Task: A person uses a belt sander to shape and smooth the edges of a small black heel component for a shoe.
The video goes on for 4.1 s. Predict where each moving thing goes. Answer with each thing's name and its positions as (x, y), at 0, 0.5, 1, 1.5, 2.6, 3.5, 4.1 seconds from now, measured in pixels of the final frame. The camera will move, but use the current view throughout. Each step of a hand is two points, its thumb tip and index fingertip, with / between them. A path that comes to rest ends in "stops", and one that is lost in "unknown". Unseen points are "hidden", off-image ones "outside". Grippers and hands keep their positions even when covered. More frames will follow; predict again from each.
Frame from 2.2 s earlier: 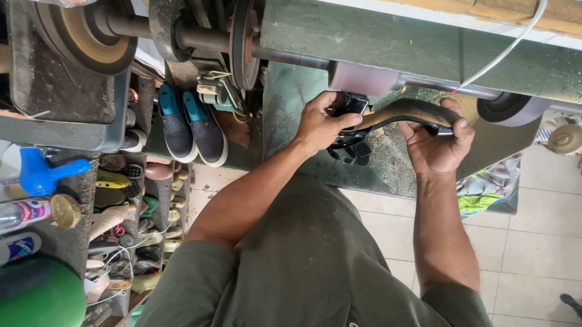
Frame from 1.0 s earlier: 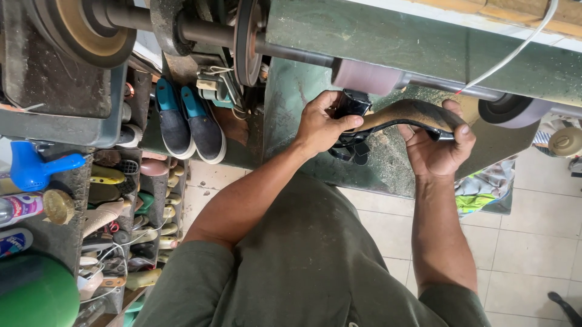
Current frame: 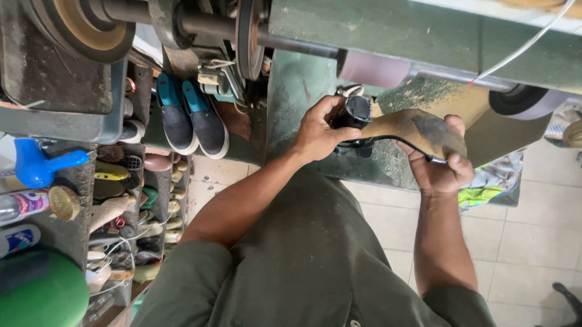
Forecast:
black block-heeled sandal with tan sole: (391, 126) (349, 143) (358, 137) (357, 107) (341, 100) (340, 96) (332, 94)
left hand: (358, 131)/(348, 102) (344, 157)/(348, 131) (342, 162)/(340, 132) (355, 124)/(346, 94) (346, 108)/(332, 82) (344, 110)/(330, 82) (337, 105)/(321, 78)
right hand: (450, 158)/(451, 118) (380, 174)/(397, 166) (348, 152)/(368, 128) (360, 111)/(373, 93) (347, 94)/(358, 87) (345, 96)/(357, 88) (336, 90)/(347, 83)

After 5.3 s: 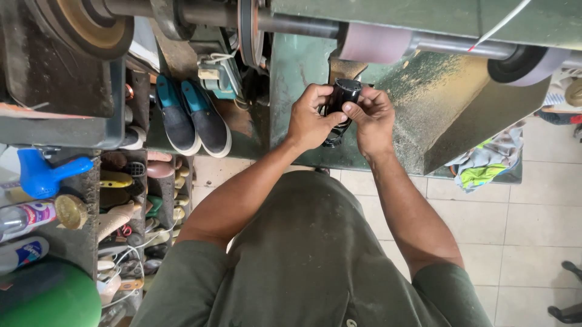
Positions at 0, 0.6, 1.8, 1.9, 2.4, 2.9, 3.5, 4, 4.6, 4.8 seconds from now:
black block-heeled sandal with tan sole: (344, 93) (346, 80) (345, 80) (346, 79) (361, 97) (433, 163) outside outside outside outside
left hand: (345, 115)/(332, 88) (351, 95)/(336, 66) (352, 86)/(334, 62) (354, 87)/(336, 62) (358, 125)/(352, 107) (408, 210)/(414, 194) (523, 257)/(537, 234) (462, 195)/(453, 181) (498, 187)/(495, 174) (497, 199)/(498, 190)
right hand: (345, 103)/(361, 93) (350, 80)/(362, 71) (350, 73)/(360, 68) (354, 73)/(364, 67) (352, 127)/(378, 106) (411, 202)/(450, 193) outside outside outside outside

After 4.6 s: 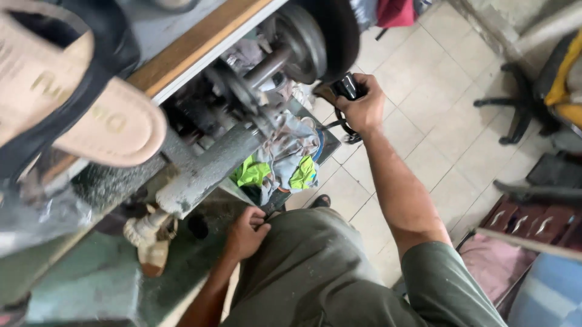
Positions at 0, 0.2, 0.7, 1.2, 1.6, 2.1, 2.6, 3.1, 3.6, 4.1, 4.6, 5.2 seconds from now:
black block-heeled sandal with tan sole: (342, 93) (372, 119) outside outside outside outside hidden hidden hidden hidden hidden hidden
small flat black heel piece: (197, 225) (197, 225) (197, 225) (197, 225) (197, 225) (197, 225) (197, 225) (197, 225) (197, 225) (209, 218) (199, 228) (239, 275)
left hand: (269, 226)/(262, 215) (289, 222)/(287, 211) (332, 234)/(335, 223) (388, 322)/(393, 313) outside (479, 320)/(479, 310) (472, 301)/(471, 290) outside/(437, 320) (285, 264)/(282, 261) (210, 226)/(212, 220) (194, 240)/(191, 241) (222, 299)/(221, 286)
right hand: (336, 98)/(351, 81) (370, 132)/(390, 111) outside outside outside outside unknown

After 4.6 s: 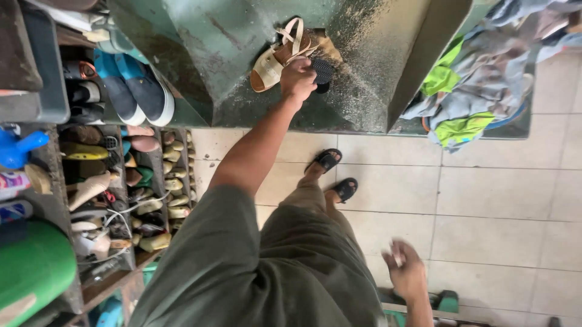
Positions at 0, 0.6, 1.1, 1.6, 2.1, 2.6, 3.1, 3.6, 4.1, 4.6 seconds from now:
small flat black heel piece: (321, 71) (337, 135) (295, 78) outside outside outside outside outside outside outside
left hand: (312, 74)/(310, 72) (329, 126)/(332, 117) (314, 79)/(314, 66) (350, 27)/(355, 6) (362, 9)/outside (361, 13)/outside (362, 11)/outside (361, 24)/outside (359, 14)/outside (361, 9)/outside
right hand: (385, 253)/(391, 245) (365, 122)/(375, 121) (344, 93)/(350, 85) (366, 35)/(362, 17) (376, 12)/outside (377, 18)/outside (376, 10)/outside (374, 24)/outside (373, 14)/outside (370, 9)/outside

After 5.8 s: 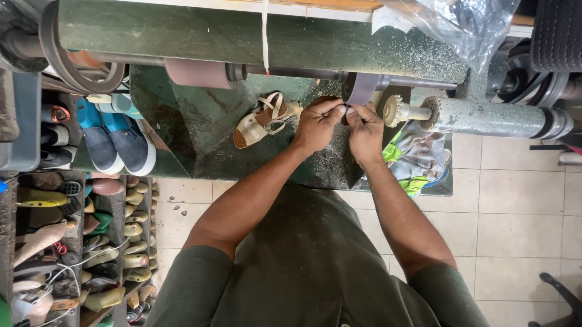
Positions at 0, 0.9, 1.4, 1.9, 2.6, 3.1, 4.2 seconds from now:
small flat black heel piece: (346, 110) (349, 114) (347, 111) (356, 116) (349, 110) stops
left hand: (341, 110)/(344, 100) (341, 117)/(345, 103) (343, 109)/(344, 103) (348, 124)/(352, 109) (344, 109)/(347, 103) (348, 123)/(348, 108) (345, 116)/(347, 107)
right hand: (350, 111)/(346, 104) (351, 121)/(354, 105) (351, 106)/(342, 104) (356, 126)/(359, 107) (353, 105)/(344, 103) (358, 122)/(354, 107) (350, 117)/(350, 108)

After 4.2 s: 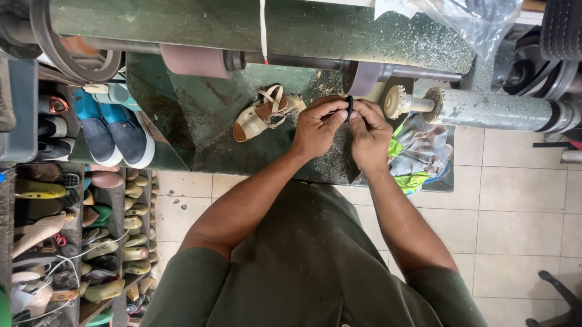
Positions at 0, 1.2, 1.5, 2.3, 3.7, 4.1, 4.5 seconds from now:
left hand: (345, 111)/(347, 103) (342, 108)/(345, 97) (341, 106)/(344, 96) (342, 118)/(348, 106) (341, 110)/(344, 98) (343, 126)/(352, 114) (343, 120)/(351, 107)
right hand: (350, 112)/(350, 103) (349, 110)/(349, 99) (349, 109)/(349, 99) (349, 121)/(351, 108) (348, 112)/(349, 102) (352, 132)/(355, 120) (349, 124)/(352, 113)

